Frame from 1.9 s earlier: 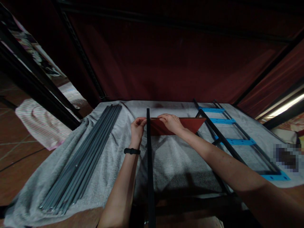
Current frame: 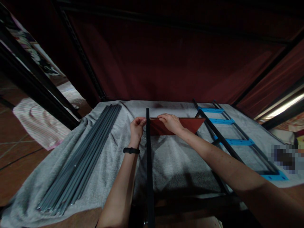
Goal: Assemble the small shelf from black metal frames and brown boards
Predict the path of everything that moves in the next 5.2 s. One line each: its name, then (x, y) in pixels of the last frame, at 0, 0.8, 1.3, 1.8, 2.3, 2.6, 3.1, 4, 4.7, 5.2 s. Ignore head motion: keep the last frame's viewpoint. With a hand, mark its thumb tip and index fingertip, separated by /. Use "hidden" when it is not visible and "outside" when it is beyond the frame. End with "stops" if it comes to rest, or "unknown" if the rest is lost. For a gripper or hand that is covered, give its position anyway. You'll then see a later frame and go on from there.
small shelf with black metal frames and brown boards: (181, 161) (182, 161) (182, 161) (186, 161) (186, 161) (186, 161) (194, 166) (208, 180) (197, 166) (196, 165)
left hand: (146, 120)/(146, 120) (146, 120)/(146, 120) (146, 120)/(146, 120) (147, 121)/(146, 119) (145, 128)/(144, 127) (145, 174)/(145, 170) outside/(144, 219) outside/(138, 207) (155, 167)/(150, 159) (156, 162)/(151, 157)
right hand: (160, 119)/(156, 118) (160, 119)/(157, 118) (160, 119)/(157, 118) (170, 129)/(164, 121) (215, 214)/(198, 197) outside/(195, 210) (214, 225)/(196, 213) (228, 221)/(211, 198) (234, 155)/(226, 148) (232, 153)/(224, 148)

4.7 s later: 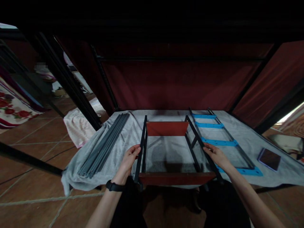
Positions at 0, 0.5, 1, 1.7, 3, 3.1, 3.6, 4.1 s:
right hand: (204, 148)/(201, 145) (202, 146)/(200, 144) (201, 144)/(199, 145) (196, 139)/(197, 140) stops

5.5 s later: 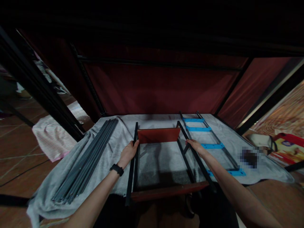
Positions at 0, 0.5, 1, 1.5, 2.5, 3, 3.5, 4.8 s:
small shelf with black metal frames and brown boards: (162, 161) (162, 161) (162, 161) (162, 161) (162, 161) (162, 161) (162, 161) (167, 157)
left hand: (138, 141)/(136, 146) (137, 135)/(137, 136) (140, 130)/(139, 129) (141, 131)/(139, 131) (140, 131)/(138, 132) (141, 131)/(138, 132) (141, 131)/(139, 131) (130, 117)/(131, 116)

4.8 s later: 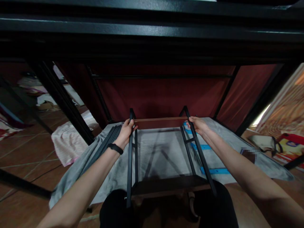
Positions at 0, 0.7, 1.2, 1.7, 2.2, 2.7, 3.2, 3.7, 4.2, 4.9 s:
small shelf with black metal frames and brown boards: (164, 153) (163, 129) (164, 130) (166, 132) (165, 133) (163, 133) (162, 134) stops
left hand: (133, 121)/(134, 120) (137, 117)/(135, 111) (139, 125)/(137, 118) (139, 133)/(137, 127) (139, 133)/(137, 128) (136, 132)/(134, 126) (135, 132)/(132, 126) stops
right hand: (188, 118)/(189, 119) (195, 111)/(196, 109) (196, 121)/(195, 117) (200, 127)/(199, 123) (202, 125)/(199, 124) (201, 126)/(199, 124) (200, 126)/(198, 126) (200, 125)/(198, 125) (195, 127)/(193, 118) (197, 128)/(195, 120)

